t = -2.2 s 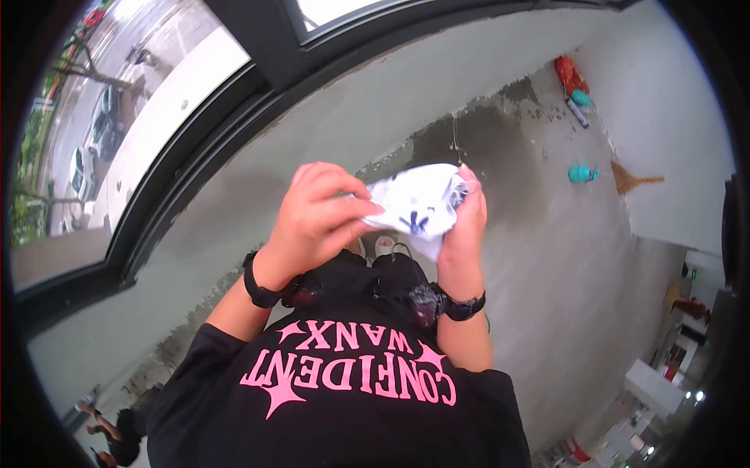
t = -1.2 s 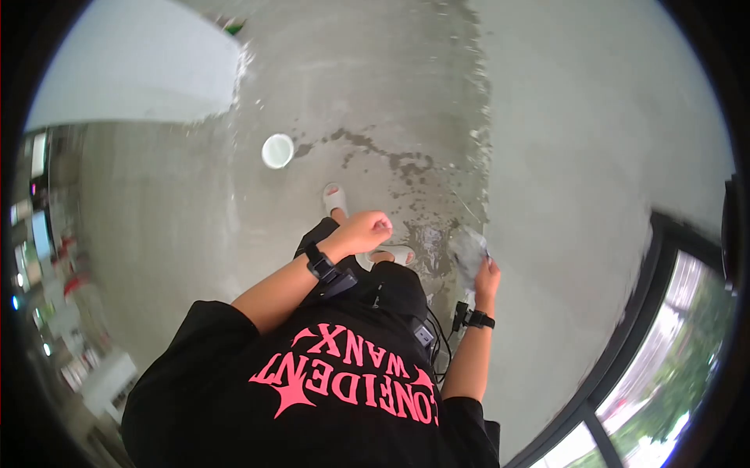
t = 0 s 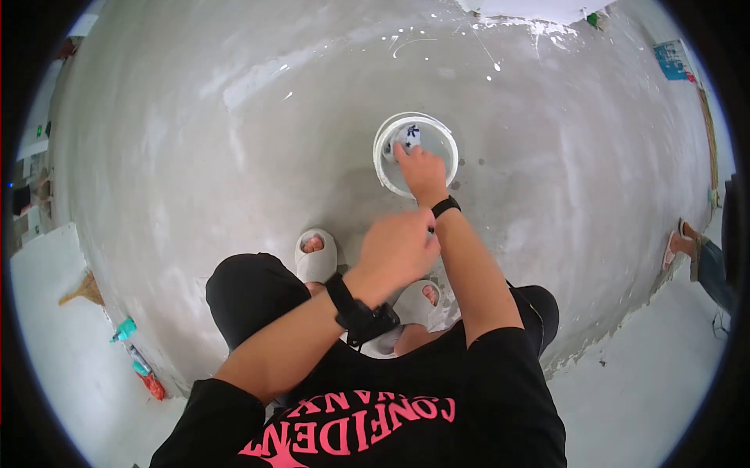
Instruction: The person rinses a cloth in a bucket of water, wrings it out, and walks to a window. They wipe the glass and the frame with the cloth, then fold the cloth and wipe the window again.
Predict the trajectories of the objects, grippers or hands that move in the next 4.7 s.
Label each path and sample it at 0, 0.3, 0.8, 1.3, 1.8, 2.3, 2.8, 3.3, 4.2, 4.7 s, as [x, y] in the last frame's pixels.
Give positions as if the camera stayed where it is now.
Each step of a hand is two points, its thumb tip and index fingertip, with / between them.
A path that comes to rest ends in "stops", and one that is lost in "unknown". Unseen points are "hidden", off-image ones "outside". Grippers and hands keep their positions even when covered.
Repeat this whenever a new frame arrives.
white cloth with blue flowers: [405, 140] [416, 149] [437, 166] [429, 165] [416, 155] [427, 152] [418, 160] [413, 147] [430, 140] [453, 161]
left hand: [430, 239]/[426, 224] [423, 235]/[421, 220] [416, 167]/[430, 174] [404, 152]/[391, 140] [407, 144]/[402, 137] [415, 150]/[409, 144] [405, 147]/[403, 141] [416, 145]/[411, 140] [416, 143]/[426, 132] [430, 126]/[447, 140]
right hand: [403, 163]/[405, 150] [411, 161]/[412, 154] [454, 137]/[432, 128] [451, 149]/[459, 142] [415, 159]/[418, 161] [423, 147]/[427, 147] [415, 151]/[414, 153] [416, 154]/[418, 157] [436, 138]/[438, 133] [421, 191]/[444, 164]

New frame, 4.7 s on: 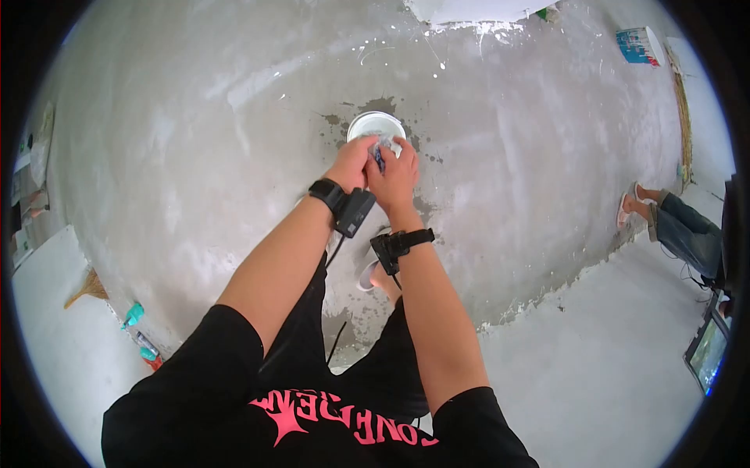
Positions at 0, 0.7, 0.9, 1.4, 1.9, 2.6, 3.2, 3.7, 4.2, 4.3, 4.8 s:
white cloth with blue flowers: [384, 149] [389, 140] [380, 141] [516, 367] outside [191, 467] outside outside outside outside outside
left hand: [374, 132]/[383, 137] [396, 106]/[398, 117] [390, 115]/[384, 118] [559, 361]/[549, 351] outside outside outside outside outside outside outside
right hand: [368, 164]/[380, 150] [556, 388]/[570, 379] [533, 456]/[545, 450] outside outside outside outside outside outside outside outside

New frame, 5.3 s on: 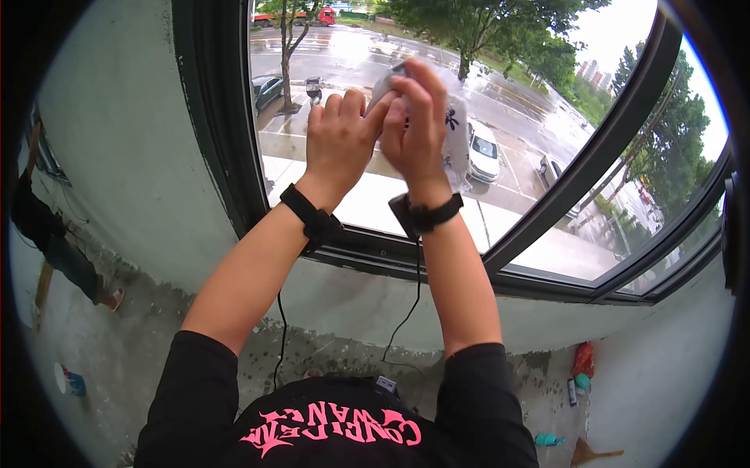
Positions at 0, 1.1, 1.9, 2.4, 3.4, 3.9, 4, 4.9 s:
white cloth with blue flowers: [434, 123] [420, 117] [430, 124] [429, 68] [486, 18] [477, 119] [516, 55] outside
left hand: [377, 119]/[391, 98] [439, 116]/[455, 103] [440, 121]/[460, 106] [429, 83]/[449, 49] [496, 45]/[522, 17] [484, 139]/[515, 118] [516, 84]/[542, 62] unknown
right hand: [397, 103]/[397, 81] [458, 112]/[455, 99] [516, 124]/[491, 121] [438, 98]/[459, 60] [495, 61]/[528, 35] [472, 150]/[509, 131] [511, 98]/[548, 78] outside

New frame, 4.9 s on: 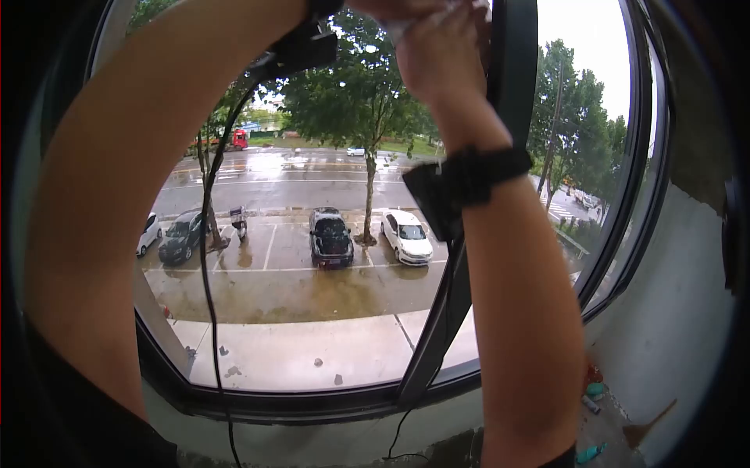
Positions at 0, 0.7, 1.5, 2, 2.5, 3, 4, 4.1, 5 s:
white cloth with blue flowers: [431, 16] [391, 299] [371, 210] [305, 306] [270, 359] [169, 84] [179, 311] [187, 324] [367, 362]
left hand: [453, 10]/[460, 1] [400, 322]/[423, 312] [374, 171]/[411, 130] unknown
right hand: [405, 34]/[439, 7] [357, 340]/[405, 322] [398, 427]/[405, 408] unknown

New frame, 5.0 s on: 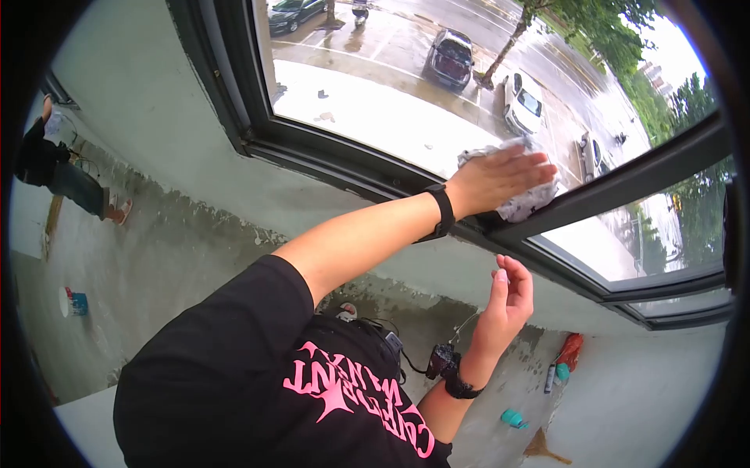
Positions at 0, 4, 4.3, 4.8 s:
white cloth with blue flowers: [511, 179] [654, 34] [505, 97] [363, 280]
left hand: [514, 179]/[547, 167] [636, 56]/[670, 63] [468, 67]/[511, 59] [334, 247]/[394, 240]
right hand: [503, 274]/[505, 259] [482, 319]/[487, 308] [480, 320]/[485, 306] [455, 289]/[455, 264]

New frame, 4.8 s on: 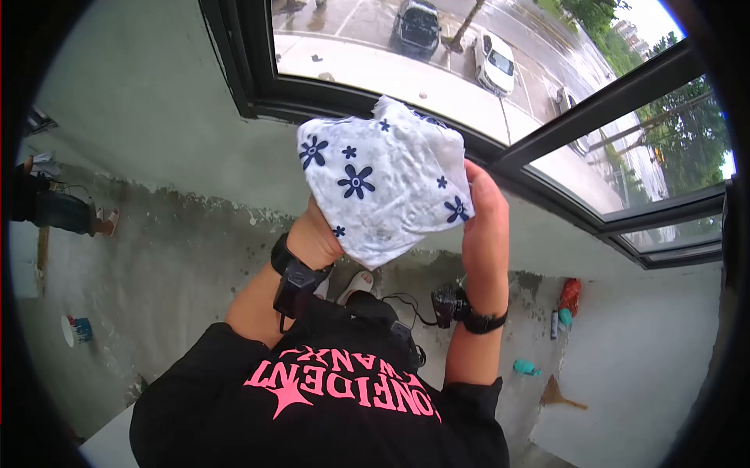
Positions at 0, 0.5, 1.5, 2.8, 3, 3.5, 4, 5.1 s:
white cloth with blue flowers: [384, 181] [421, 201] [571, 224] [694, 116] [644, 125] [666, 119] hidden [540, 183]
left hand: [356, 149]/[409, 137] [401, 154]/[434, 171] [557, 207]/[570, 211] [473, 205]/[479, 205] [474, 200]/[480, 204] [469, 205]/[472, 210] [449, 197]/[455, 201] [461, 223]/[464, 227]
right hand: [469, 180]/[463, 163] [469, 196]/[460, 189] [583, 237]/[588, 224] [670, 92]/[689, 78] [610, 119]/[633, 94] [629, 110]/[653, 88] unknown

